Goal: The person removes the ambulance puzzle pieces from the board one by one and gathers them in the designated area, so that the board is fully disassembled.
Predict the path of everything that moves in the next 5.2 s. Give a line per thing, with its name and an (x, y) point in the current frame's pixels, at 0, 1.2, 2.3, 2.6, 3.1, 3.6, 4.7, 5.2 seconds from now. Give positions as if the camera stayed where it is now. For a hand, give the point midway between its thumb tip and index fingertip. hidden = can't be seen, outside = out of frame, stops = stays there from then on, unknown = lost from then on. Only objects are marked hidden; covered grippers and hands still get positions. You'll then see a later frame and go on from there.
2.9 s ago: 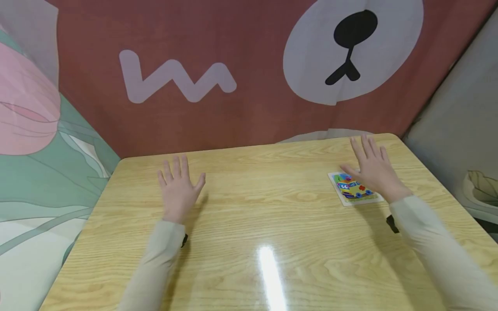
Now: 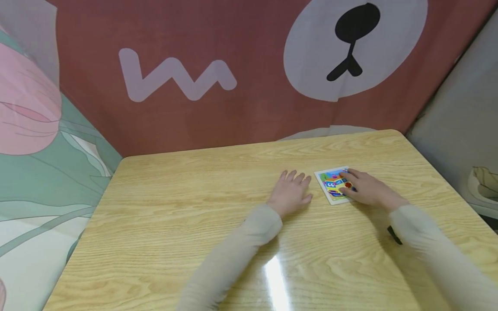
white ambulance puzzle board: (340, 186) (317, 187) (287, 191) (283, 191) (277, 194) stops
green puzzle piece: (325, 177) (304, 178) (275, 182) (271, 183) (266, 185) stops
blue puzzle piece with red siren: (335, 175) (315, 177) (285, 181) (281, 181) stops
left hand: (313, 187) (310, 199) (280, 204) (274, 199) (266, 195) unknown
right hand: (342, 181) (326, 186) unknown

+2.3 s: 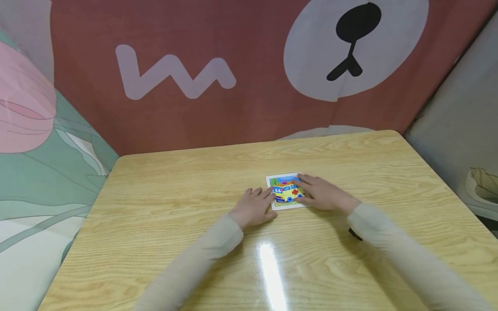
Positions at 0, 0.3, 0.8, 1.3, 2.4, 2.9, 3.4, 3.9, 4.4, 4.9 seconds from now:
white ambulance puzzle board: (286, 191) (282, 191) (277, 194) stops
green puzzle piece: (275, 182) (270, 183) (265, 185) stops
blue puzzle piece with red siren: (285, 181) (280, 181) stops
left hand: (279, 204) (273, 199) (265, 195) unknown

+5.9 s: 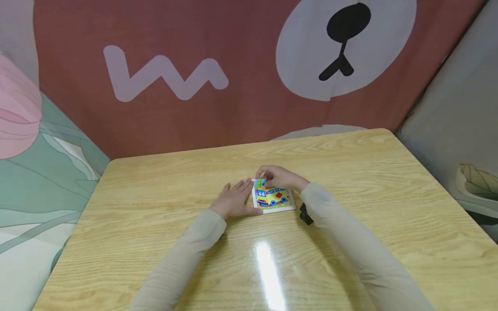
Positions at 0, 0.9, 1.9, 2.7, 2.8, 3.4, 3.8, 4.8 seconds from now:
green puzzle piece: (261, 184) (264, 178) (290, 164) (304, 159) (305, 159) (311, 161) (312, 162) (311, 169)
right hand: (262, 183) (268, 173) (295, 161) (309, 157) (310, 156) (315, 158) (318, 160) (317, 166)

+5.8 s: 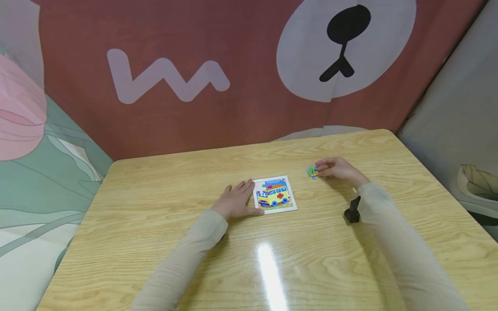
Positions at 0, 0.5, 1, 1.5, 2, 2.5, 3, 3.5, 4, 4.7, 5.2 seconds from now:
right hand: (319, 169) (314, 167) (284, 176) (274, 183) stops

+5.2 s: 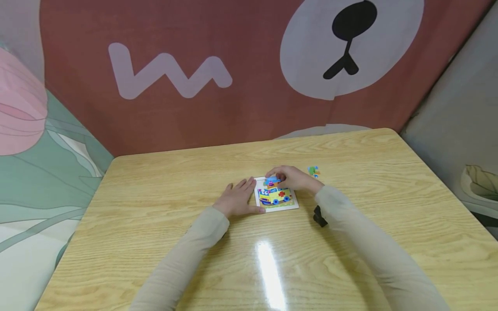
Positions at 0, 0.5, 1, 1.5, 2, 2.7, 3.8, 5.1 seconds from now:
blue puzzle piece with red siren: (272, 181) (272, 181) (277, 173) (290, 164) (301, 160) (313, 159) (326, 163) (328, 167)
right hand: (273, 182) (275, 179) (282, 171) (295, 162) (304, 160) (317, 157) (331, 161) (335, 165)

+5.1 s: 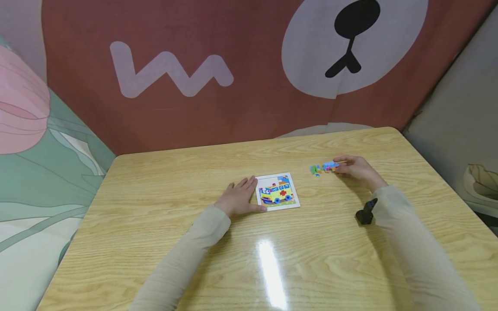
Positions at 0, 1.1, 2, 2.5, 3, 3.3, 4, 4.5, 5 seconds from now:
right hand: (337, 164) (337, 165) (337, 167) (336, 167) (328, 162) (313, 163) (287, 178) (284, 182) (285, 182)

